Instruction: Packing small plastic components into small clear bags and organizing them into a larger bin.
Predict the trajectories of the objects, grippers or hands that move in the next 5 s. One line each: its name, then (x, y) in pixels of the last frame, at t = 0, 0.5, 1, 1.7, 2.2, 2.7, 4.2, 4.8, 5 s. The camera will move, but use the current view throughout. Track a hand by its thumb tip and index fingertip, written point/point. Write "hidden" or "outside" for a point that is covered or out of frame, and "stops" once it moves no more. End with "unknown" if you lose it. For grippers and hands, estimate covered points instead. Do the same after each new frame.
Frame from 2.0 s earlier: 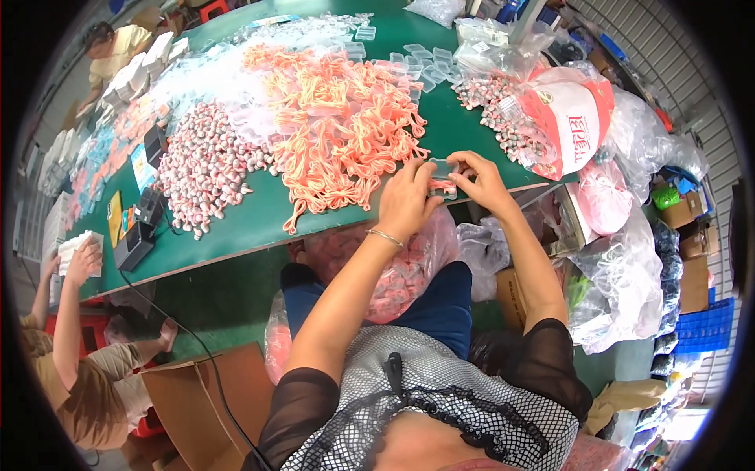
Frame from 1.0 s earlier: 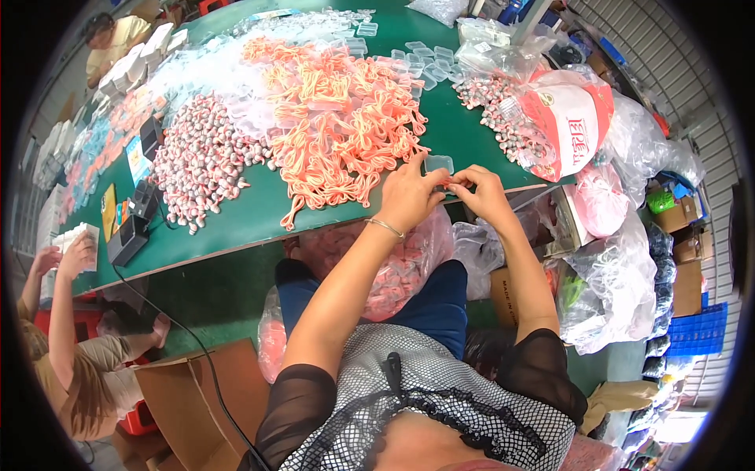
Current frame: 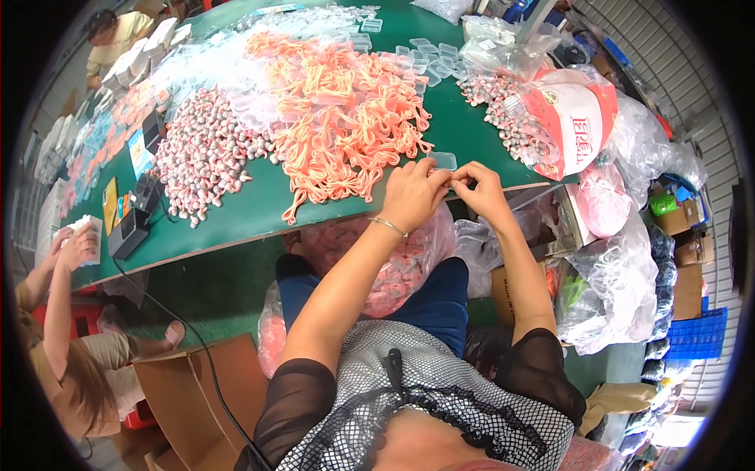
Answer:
left hand: (443, 189)/(446, 175) (444, 190)/(445, 176) (443, 193)/(444, 166) (447, 174)/(441, 168) (445, 172)/(439, 166) (441, 167)/(436, 165) (439, 189)/(433, 151) (427, 180)/(422, 174) (431, 179)/(423, 178)
right hand: (454, 182)/(454, 178) (454, 180)/(453, 175) (459, 157)/(457, 148) (457, 182)/(456, 176) (458, 182)/(457, 176) (457, 179)/(458, 173) (454, 162)/(457, 154) (452, 181)/(456, 173) (450, 182)/(455, 175)

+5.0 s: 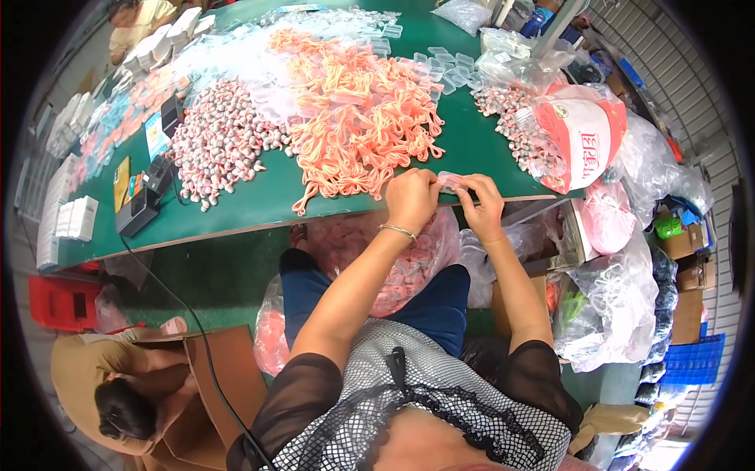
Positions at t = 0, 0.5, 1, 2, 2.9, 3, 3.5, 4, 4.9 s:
clear hinged plastic case: (449, 181) (449, 180) (447, 179) (453, 179) (427, 227) (425, 238) hidden hidden hidden
left hand: (439, 184)/(432, 182) (440, 184)/(435, 185) (443, 188)/(434, 184) (445, 186)/(450, 175) (422, 227)/(422, 217) (425, 227)/(425, 215) (419, 194)/(420, 189) (421, 198)/(422, 192) (419, 191)/(418, 186)

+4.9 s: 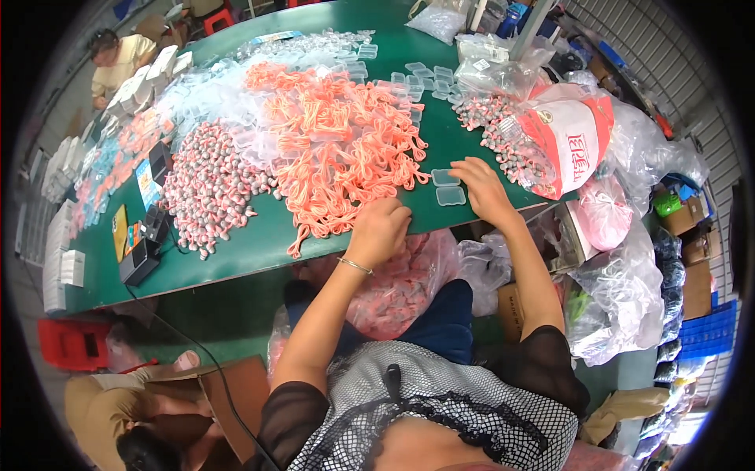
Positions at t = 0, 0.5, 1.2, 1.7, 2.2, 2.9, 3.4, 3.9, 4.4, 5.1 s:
coiled orange cord: hidden hidden hidden hidden hidden hidden (418, 174) (424, 167) (441, 185) (440, 188)
left hand: (407, 220)/(406, 214) (419, 198)/(421, 191) (344, 214)/(345, 204) (263, 184)/(264, 187) (261, 192)/(260, 190) (438, 203)/(436, 199) (441, 213)/(435, 201) (437, 216)/(432, 188) (438, 212)/(432, 189) (402, 194)/(396, 175)
right hand: (472, 186)/(458, 178) (459, 201)/(469, 202) (494, 142)/(493, 138) (476, 166)/(475, 160) (465, 178)/(466, 174) (450, 203)/(453, 198) (453, 181)/(454, 177) (437, 170)/(440, 166) (453, 189)/(455, 183) (453, 190)/(454, 186)

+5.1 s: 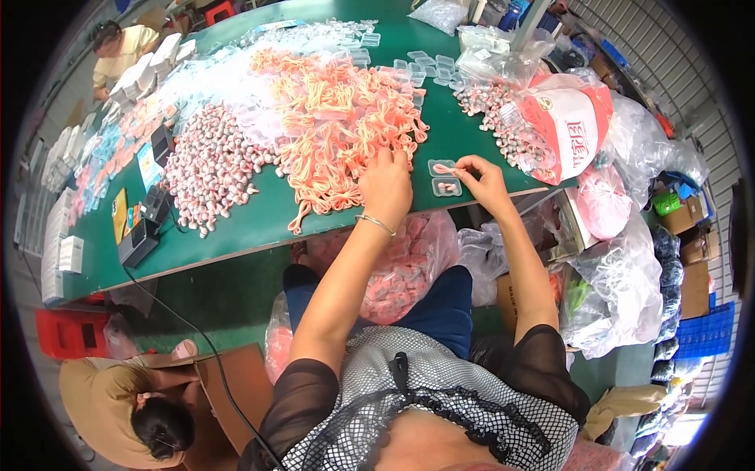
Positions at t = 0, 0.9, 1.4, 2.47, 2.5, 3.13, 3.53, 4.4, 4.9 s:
coiled orange cord: (444, 170) (450, 182) (449, 187) hidden hidden hidden hidden hidden hidden
left hand: (405, 175)/(400, 155) (444, 198)/(440, 181) (445, 196)/(439, 166) (435, 187)/(425, 179) (434, 187)/(425, 179) (430, 185)/(426, 186) stops
right hand: (456, 172)/(457, 168) (458, 161)/(453, 150) (458, 183)/(461, 175) (453, 191)/(458, 183) (453, 191)/(458, 183) (452, 189)/(457, 183) (451, 192)/(455, 186) stops

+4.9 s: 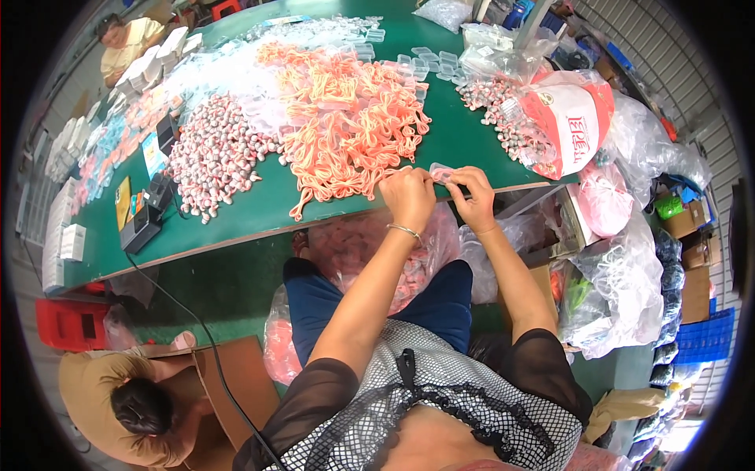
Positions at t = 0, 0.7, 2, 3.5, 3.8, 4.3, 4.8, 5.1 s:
left hand: (428, 177)/(426, 180) (433, 175)/(427, 176) (431, 176)/(437, 163) (406, 194)/(405, 190) (404, 190)/(407, 179) (408, 205)/(412, 190) (406, 200)/(410, 186) (406, 196)/(409, 184)
right hand: (450, 184)/(454, 179) (451, 184)/(456, 178) (449, 187)/(453, 180) (402, 255)/(403, 249) (454, 145)/(453, 130) (425, 62)/(433, 47) (413, 78)/(421, 74) (420, 89)/(420, 95)

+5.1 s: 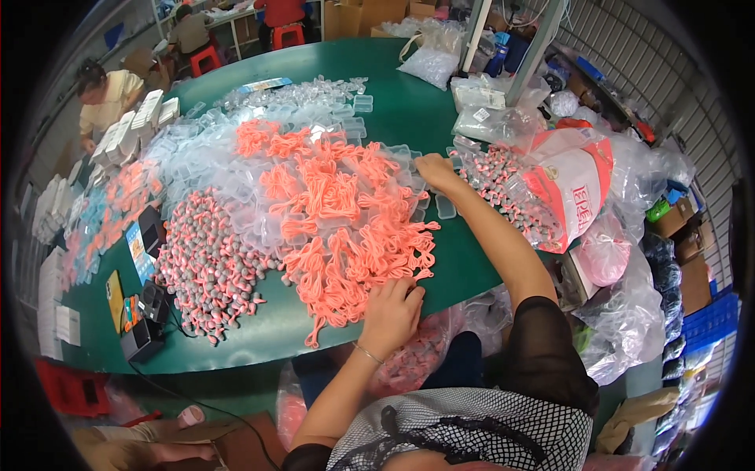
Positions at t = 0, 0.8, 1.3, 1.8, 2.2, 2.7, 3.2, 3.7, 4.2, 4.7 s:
clear hinged plastic case: hidden (446, 149) (457, 235) (460, 258) (453, 264) stops
clear hinged plastic case: (445, 204) (459, 213) stops
left hand: (419, 303)/(421, 291) (421, 305)/(421, 292) (420, 298)/(418, 291) (432, 303)/(438, 295) (459, 290)/(452, 276) (455, 288)/(454, 276) (259, 290)/(258, 283) (282, 289)/(278, 286) (440, 288)/(436, 283) (449, 278)/(444, 276)
right hand: (415, 165)/(415, 169) (456, 158)/(446, 145) (458, 226)/(467, 207) (468, 252)/(476, 250) (468, 265)/(470, 259) (464, 269)/(463, 263) (458, 269)/(462, 266) stops

